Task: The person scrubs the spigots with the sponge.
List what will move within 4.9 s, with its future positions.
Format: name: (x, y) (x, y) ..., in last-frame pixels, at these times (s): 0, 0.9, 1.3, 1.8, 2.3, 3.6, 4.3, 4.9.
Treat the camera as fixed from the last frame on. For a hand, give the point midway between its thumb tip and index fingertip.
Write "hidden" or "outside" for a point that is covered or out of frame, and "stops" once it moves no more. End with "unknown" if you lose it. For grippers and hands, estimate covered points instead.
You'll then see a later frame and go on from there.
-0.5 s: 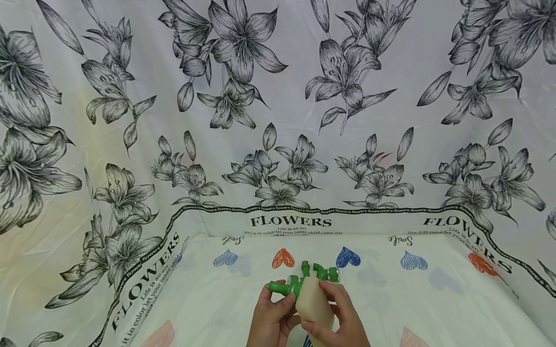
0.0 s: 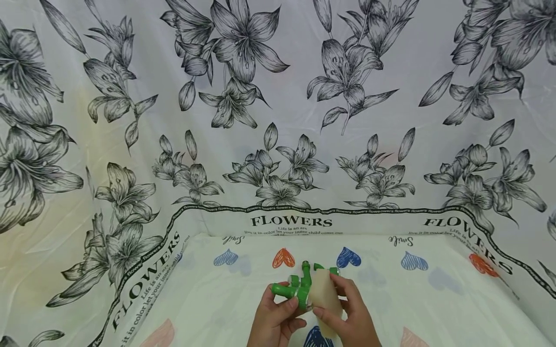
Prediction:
beige sponge: (324, 294) (314, 306) (323, 295) (316, 307) (312, 311) (335, 299) (358, 294) (364, 301)
green plastic spigot: (291, 292) (290, 290) (291, 294) (288, 291) (277, 289) (165, 319) stops
left hand: (289, 293) (287, 291) (288, 293) (285, 291) (269, 278) (162, 324) (225, 279) (287, 274)
right hand: (314, 290) (304, 304) (314, 292) (306, 302) (300, 308) (324, 295) (347, 290) (353, 294)

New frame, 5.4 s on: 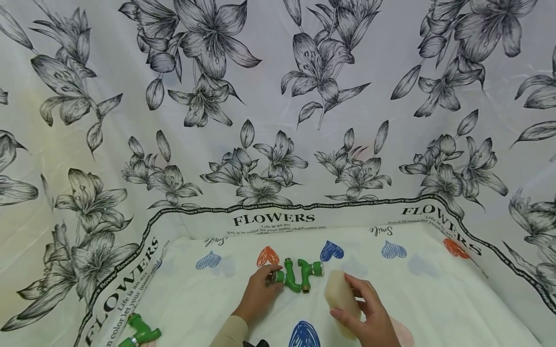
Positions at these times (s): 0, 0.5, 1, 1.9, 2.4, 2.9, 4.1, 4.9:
beige sponge: (341, 296) (324, 295) (310, 298) (318, 291) (305, 306) (306, 303) (309, 301) (309, 299)
green plastic spigot: (288, 277) (288, 278) (296, 278) (298, 296) (293, 280) (291, 283) (292, 291) (292, 288)
left hand: (277, 277) (280, 265) (287, 272) (288, 279) (284, 275) stops
right hand: (330, 290) (313, 290) (299, 292) (307, 287) (295, 300) (295, 299) (298, 292) (297, 293)

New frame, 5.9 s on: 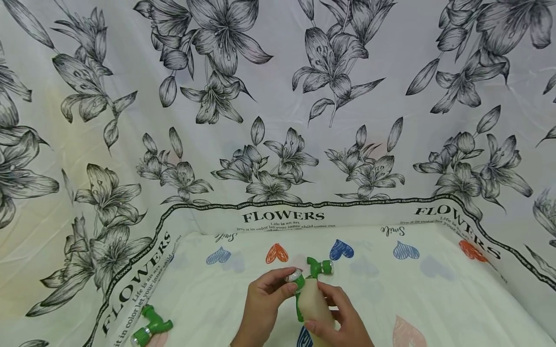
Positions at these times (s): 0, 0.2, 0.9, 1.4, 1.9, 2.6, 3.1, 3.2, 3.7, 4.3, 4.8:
beige sponge: (314, 304) (313, 307) (321, 300) (328, 293) (332, 291) (319, 302) (326, 294) (327, 293) (332, 288) (318, 303) (322, 300)
right hand: (304, 298) (302, 302) (310, 294) (316, 288) (321, 284) (308, 297) (313, 291) (315, 289) (320, 284) (308, 298) (310, 296)

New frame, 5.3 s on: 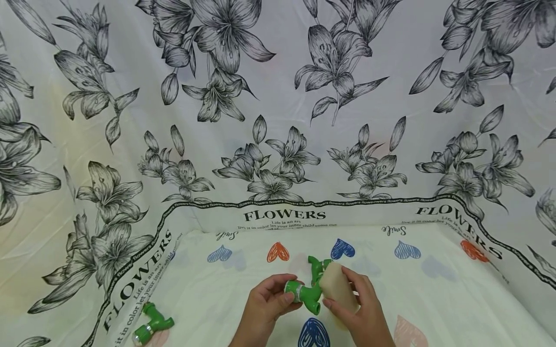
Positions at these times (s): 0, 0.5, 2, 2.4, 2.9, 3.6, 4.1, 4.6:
beige sponge: (337, 287) (327, 294) (329, 288) (334, 285) (326, 295) (322, 298) (332, 286) (324, 293)
green plastic spigot: (306, 294) (302, 292) (310, 304) (312, 304) (308, 298) (304, 294) (311, 301) (305, 295)
left hand: (290, 285) (289, 283) (309, 313) (310, 313) (308, 309) (307, 308) (310, 311) (306, 307)
right hand: (325, 283) (317, 287) (319, 282) (325, 279) (315, 287) (310, 291) (320, 281) (312, 285)

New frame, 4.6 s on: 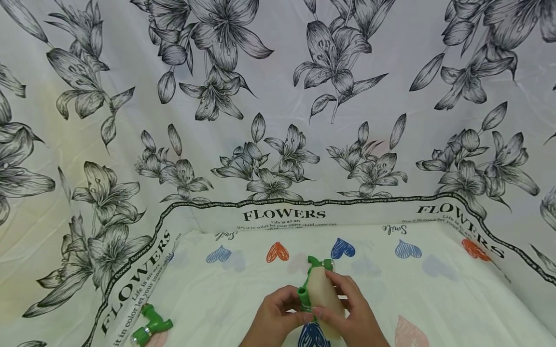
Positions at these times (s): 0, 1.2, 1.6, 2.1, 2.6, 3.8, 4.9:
beige sponge: (324, 294) (326, 291) (329, 290) (313, 304) (321, 305) (316, 309) (312, 311)
green plastic spigot: (305, 296) (307, 299) (306, 300) (296, 282) (300, 285) (299, 281) (299, 279)
left hand: (306, 308) (305, 310) (305, 310) (297, 298) (297, 297) (297, 294) (294, 291)
right hand: (312, 286) (316, 284) (318, 284) (302, 302) (309, 293) (305, 299) (302, 303)

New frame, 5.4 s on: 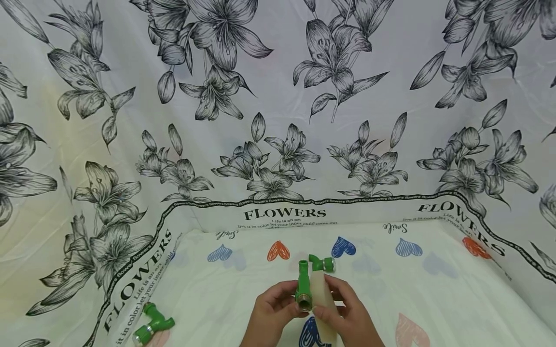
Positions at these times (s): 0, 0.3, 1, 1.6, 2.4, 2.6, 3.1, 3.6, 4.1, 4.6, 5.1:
beige sponge: (322, 299) (320, 302) (313, 307) (320, 305) (314, 302) (313, 301) (319, 293) (315, 298) (313, 304) (323, 293) (316, 300)
green plastic spigot: (303, 285) (303, 281) (294, 277) (301, 279) (289, 280) (287, 280) (290, 285) stops
left hand: (298, 294) (297, 292) (293, 288) (298, 292) (286, 283) stops
right hand: (312, 289) (309, 292) (304, 301) (307, 294) (304, 297) (302, 298) (310, 289) (306, 293) (303, 300) (315, 287) (306, 294)

